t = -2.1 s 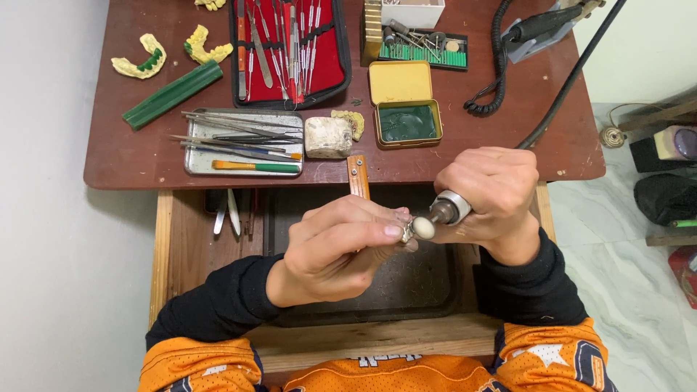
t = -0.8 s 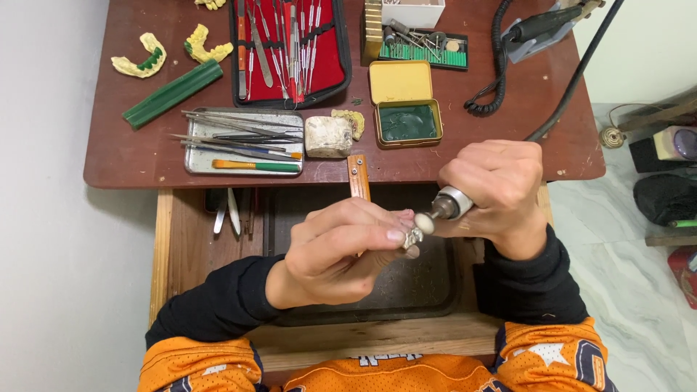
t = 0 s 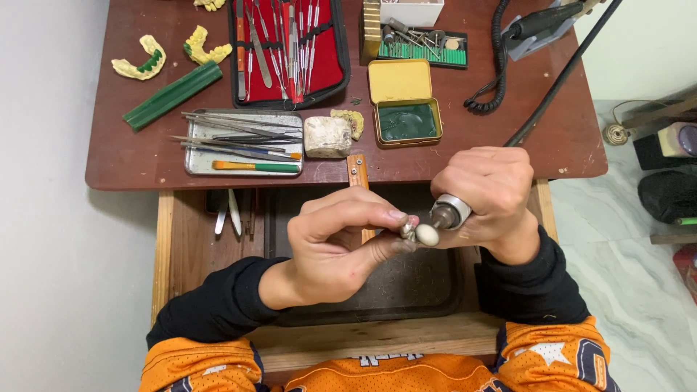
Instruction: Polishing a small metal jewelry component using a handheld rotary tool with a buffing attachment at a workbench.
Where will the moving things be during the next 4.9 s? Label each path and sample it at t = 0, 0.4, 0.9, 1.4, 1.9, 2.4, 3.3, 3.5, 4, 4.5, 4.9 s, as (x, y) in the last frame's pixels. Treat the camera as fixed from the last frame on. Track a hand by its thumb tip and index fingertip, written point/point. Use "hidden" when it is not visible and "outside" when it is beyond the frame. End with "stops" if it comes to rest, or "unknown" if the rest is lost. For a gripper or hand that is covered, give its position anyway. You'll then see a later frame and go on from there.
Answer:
left hand: (411, 242)/(399, 221) (416, 246)/(402, 218) (414, 243)/(401, 220) (416, 245)/(404, 222) (415, 244)/(399, 222) (414, 244)/(399, 221) (409, 242)/(393, 219) (404, 240)/(394, 216) (403, 240)/(396, 211) (404, 230)/(400, 200) (410, 234)/(408, 202)
right hand: (411, 237)/(446, 202) (413, 234)/(445, 204) (418, 229)/(447, 199) (415, 237)/(447, 202) (416, 232)/(451, 199) (413, 232)/(447, 200) (424, 232)/(449, 199) (424, 234)/(446, 197) (422, 233)/(446, 199) (413, 249)/(436, 207) (424, 247)/(441, 204)

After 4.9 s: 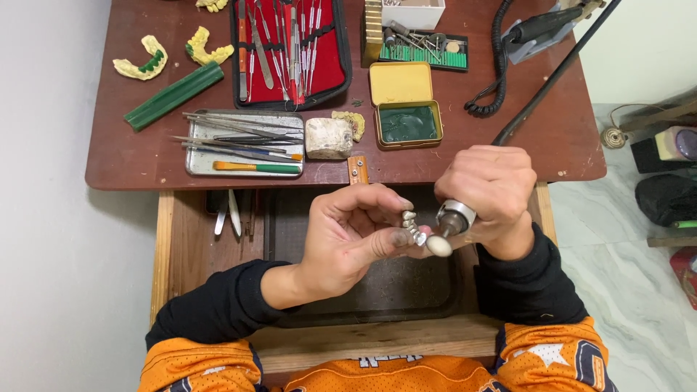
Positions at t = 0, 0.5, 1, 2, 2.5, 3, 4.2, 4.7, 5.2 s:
right hand: (426, 249)/(443, 206) (420, 257)/(436, 210) (424, 257)/(439, 210) (423, 254)/(440, 209) (422, 248)/(442, 211) (424, 254)/(441, 207) (429, 263)/(438, 207) stops

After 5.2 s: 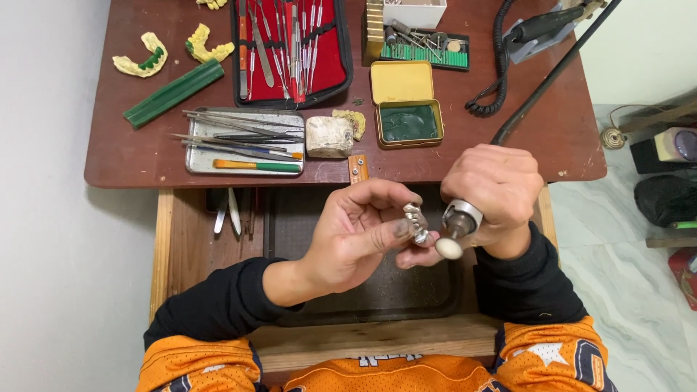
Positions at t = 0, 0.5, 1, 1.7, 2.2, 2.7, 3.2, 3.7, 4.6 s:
silver dental grill: (417, 222) (417, 223) (416, 224) (415, 227) (416, 226) (419, 229) (418, 233) (418, 233) (421, 241)
rotary handpiece with buffing wheel: (462, 217) (453, 214) (455, 211) (454, 213) (455, 214) (454, 219) (449, 224) (460, 218) (457, 220)
left hand: (408, 224)/(415, 199) (406, 224)/(412, 200) (406, 227)/(410, 203) (408, 231)/(412, 206) (407, 230)/(410, 205) (411, 232)/(414, 208) (411, 235)/(414, 210) (408, 234)/(412, 208) (410, 243)/(413, 216)
right hand: (433, 261)/(442, 204) (429, 267)/(433, 203) (436, 267)/(435, 200) (432, 270)/(433, 205) (436, 267)/(437, 203) (432, 275)/(432, 208) (429, 277)/(430, 210) (434, 272)/(439, 205) (442, 269)/(438, 206)

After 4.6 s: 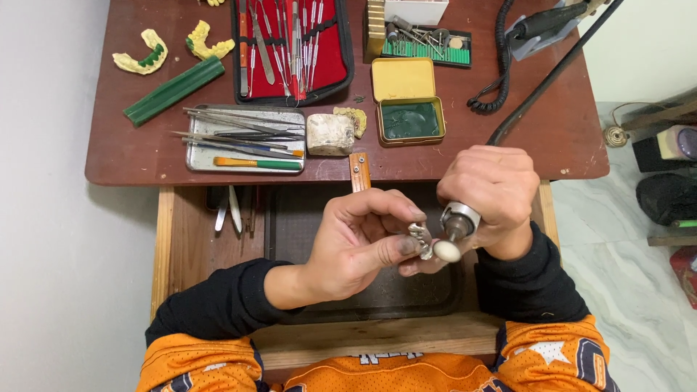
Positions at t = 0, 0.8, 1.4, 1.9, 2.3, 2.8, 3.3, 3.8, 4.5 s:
left hand: (412, 242)/(415, 215) (414, 243)/(416, 217) (416, 242)/(419, 218) (417, 242)/(421, 216) (411, 240)/(415, 213) (415, 240)/(418, 218) (412, 245)/(406, 219) (417, 241)/(416, 242) (417, 238)/(415, 236)
right hand: (444, 268)/(440, 204) (440, 265)/(439, 205) (434, 267)/(439, 204) (441, 268)/(439, 205) (434, 270)/(434, 206) (437, 272)/(433, 209) (445, 253)/(447, 196) (432, 240)/(450, 199) (422, 232)/(446, 196)

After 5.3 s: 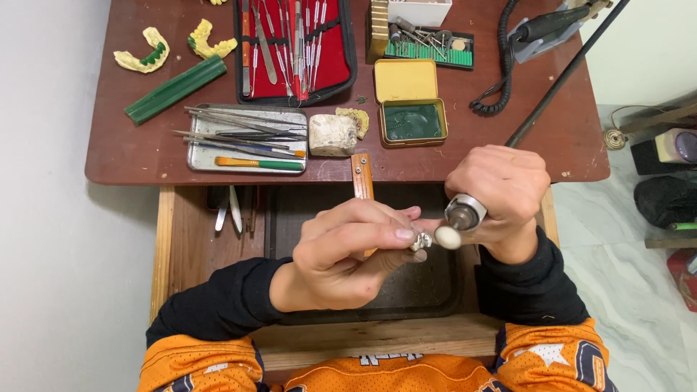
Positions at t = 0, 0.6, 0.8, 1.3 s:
left hand: (422, 247)/(416, 241) (420, 244)/(416, 237) (419, 250)/(413, 245) (412, 247)/(404, 226)

